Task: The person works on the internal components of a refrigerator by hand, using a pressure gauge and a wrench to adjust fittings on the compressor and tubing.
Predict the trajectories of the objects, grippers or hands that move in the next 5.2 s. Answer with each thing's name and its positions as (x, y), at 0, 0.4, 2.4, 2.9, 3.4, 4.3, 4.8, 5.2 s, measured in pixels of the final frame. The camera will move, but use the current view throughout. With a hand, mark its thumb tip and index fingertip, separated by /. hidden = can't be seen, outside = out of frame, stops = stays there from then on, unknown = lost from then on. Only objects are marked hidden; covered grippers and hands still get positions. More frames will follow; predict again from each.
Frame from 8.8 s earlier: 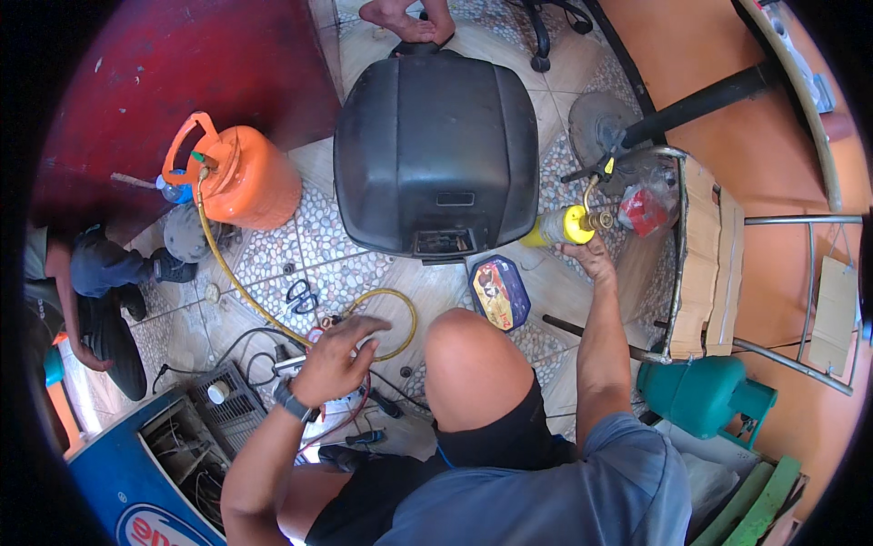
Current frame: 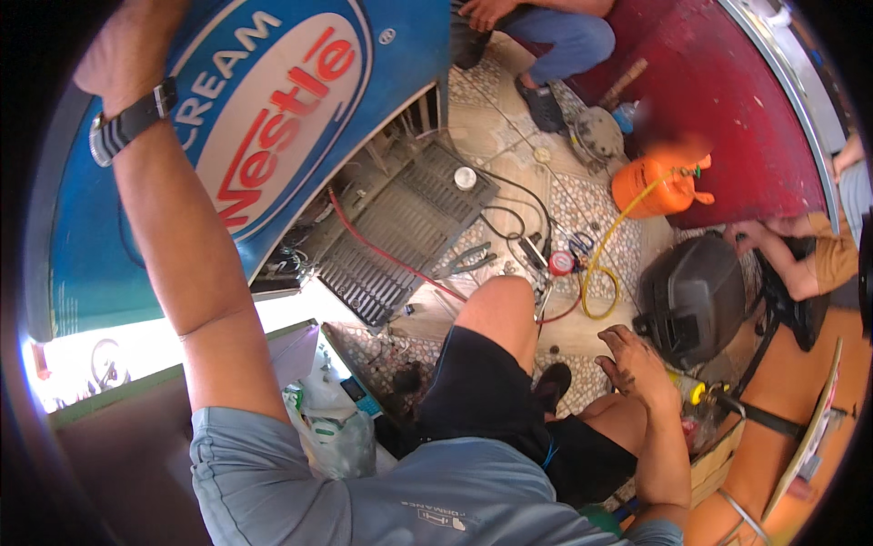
round yellowish jar lid: (542, 154) (542, 154) (542, 154) (542, 154) (542, 154) (542, 154) (529, 159) (456, 174)
long screwdriver with blue and black handle: hidden (528, 345) (484, 320) (495, 319) (511, 321) (500, 324) stops
right hand: (604, 361)/(606, 335) (579, 288)/(576, 269) (488, 333)/(479, 327) (492, 327)/(496, 311) (520, 331)/(515, 319) (541, 181)/(542, 158) (531, 170)/(535, 149) (465, 185)/(462, 159)

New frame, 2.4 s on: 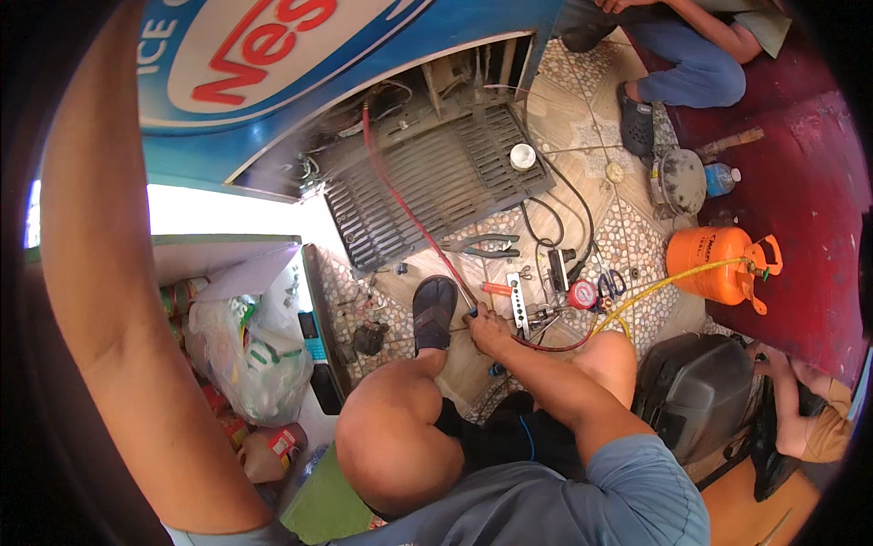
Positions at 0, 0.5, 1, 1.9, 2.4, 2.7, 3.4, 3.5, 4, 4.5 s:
small white jar: (522, 157) (522, 157) (522, 157) (522, 157) (522, 157) (511, 154) (476, 228) (468, 257) (460, 285) (467, 285)
round yellowish jar lid: (614, 172) (614, 172) (614, 172) (614, 172) (600, 172) (514, 148) (473, 224) (464, 252) (454, 281) (470, 279)
long screwdriver with blue and black handle: (475, 315) (487, 320) (502, 329) (488, 329) stops
right hand: (473, 330)/(466, 320) (480, 326)/(491, 311) (506, 343)/(507, 328) (600, 201)/(612, 179) (595, 185)/(609, 166) (520, 166)/(528, 138) (499, 239)/(495, 205) (488, 270)/(485, 234) (474, 302)/(463, 269) (473, 295)/(487, 258)

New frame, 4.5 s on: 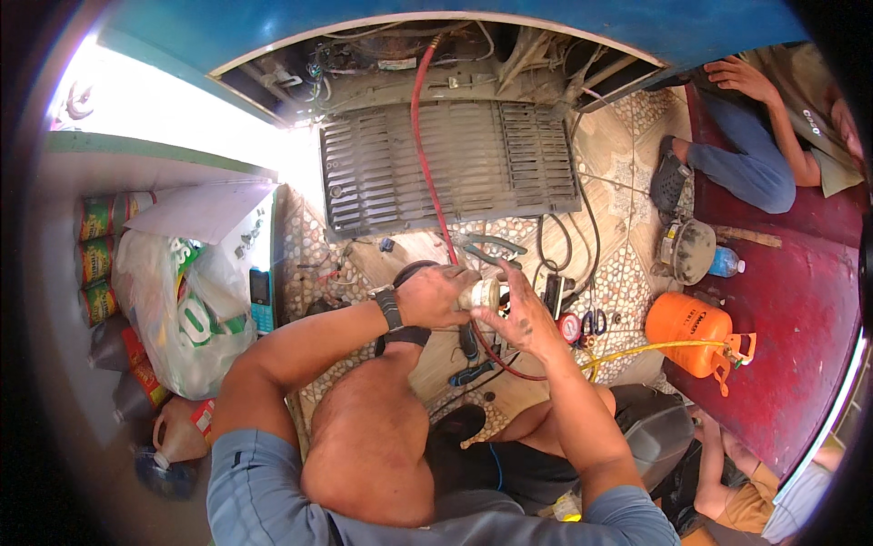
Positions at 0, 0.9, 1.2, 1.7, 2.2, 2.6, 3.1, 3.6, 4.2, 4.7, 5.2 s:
small white jar: (477, 295) (630, 252) stops
round yellowish jar lid: (491, 293) (633, 249) stops
black power plug with cord: (569, 299) (569, 299) (569, 299) (574, 283) (570, 268) (574, 265) (571, 265) (597, 275) (581, 295) (581, 293) (574, 297)
left hand: (470, 317)/(477, 275) (445, 284)/(448, 266) (426, 284)/(429, 272) (404, 275)/(403, 265) (404, 273)/(402, 266) (397, 271)/(395, 264) (397, 267)/(395, 260) (395, 262)/(394, 258) (528, 288)/(516, 280) (558, 283)/(529, 272) (544, 283)/(538, 282)
right hand: (478, 307)/(502, 268) (616, 252)/(638, 232) (611, 257)/(633, 235) (567, 264)/(578, 256) (566, 258)/(576, 249) (568, 258)/(574, 257) (565, 260)/(572, 263) (591, 274)/(594, 270) (570, 289)/(581, 292) (574, 289)/(582, 285) (571, 294)/(580, 294)

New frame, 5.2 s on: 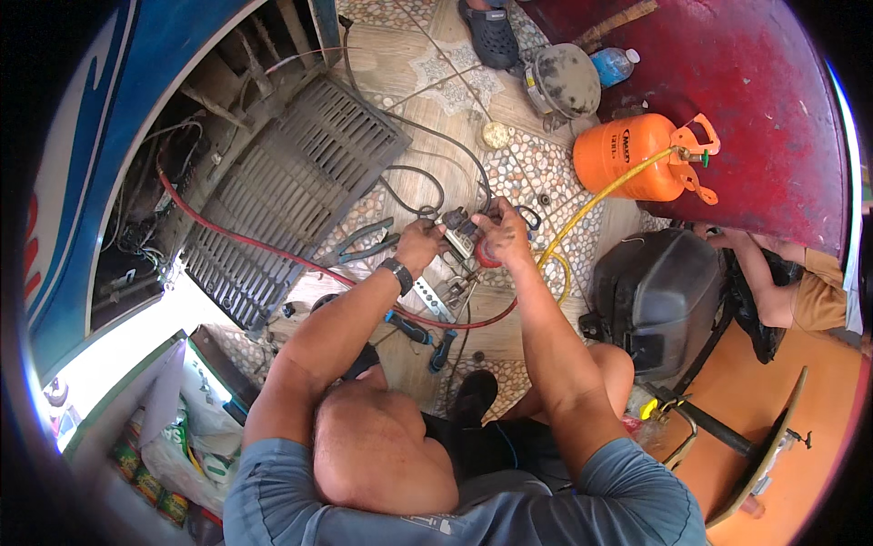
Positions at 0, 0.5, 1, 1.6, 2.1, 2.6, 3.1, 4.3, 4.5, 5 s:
left hand: (446, 225)/(443, 226) (455, 225)/(451, 228) (431, 270)/(432, 267) (384, 285)/(388, 285) (362, 275)/(371, 279) (147, 225)/(159, 220) (152, 225)/(161, 219) (219, 245)/(230, 244) (228, 249)/(241, 247) (253, 253)/(267, 255)
right hand: (474, 216)/(487, 208) (479, 224)/(491, 220) (488, 206)/(494, 203) (412, 90)/(416, 94) (398, 61)/(388, 68) (408, 65)/(396, 69) (406, 61)/(394, 66) (392, 57)/(388, 61) (391, 62)/(388, 68) (390, 53)/(383, 60)

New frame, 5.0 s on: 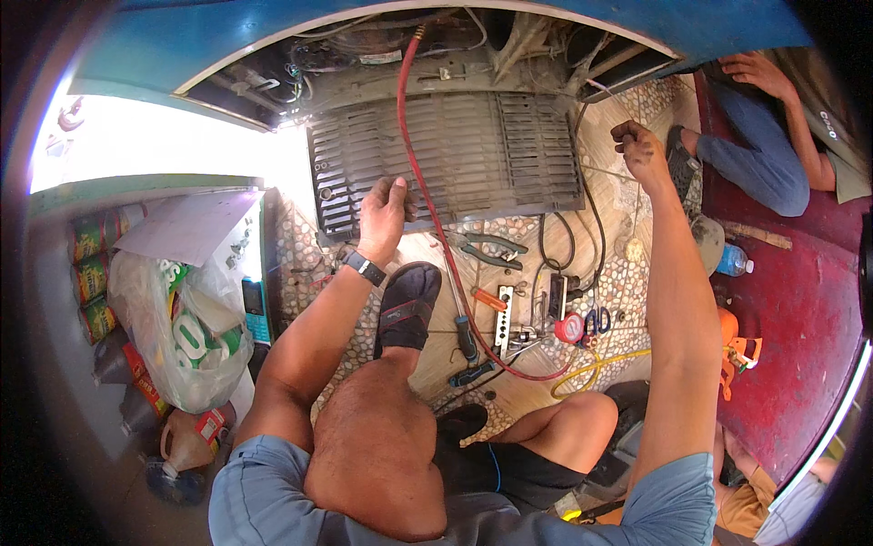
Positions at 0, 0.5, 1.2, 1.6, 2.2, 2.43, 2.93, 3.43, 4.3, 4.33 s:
left hand: (403, 178)/(409, 189) (337, 73)/(351, 84) (310, 63)/(320, 75) (325, 63)/(315, 73) (330, 61)/(315, 80) (320, 67)/(316, 67) (322, 59)/(317, 82) stops
right hand: (628, 136)/(616, 134) (630, 149)/(616, 144) (581, 271)/(572, 266) (573, 271)/(566, 266) (621, 181)/(610, 176) (624, 172)/(611, 167) (625, 152)/(612, 149) (625, 140)/(612, 136) (630, 123)/(621, 128) (630, 122)/(621, 127)

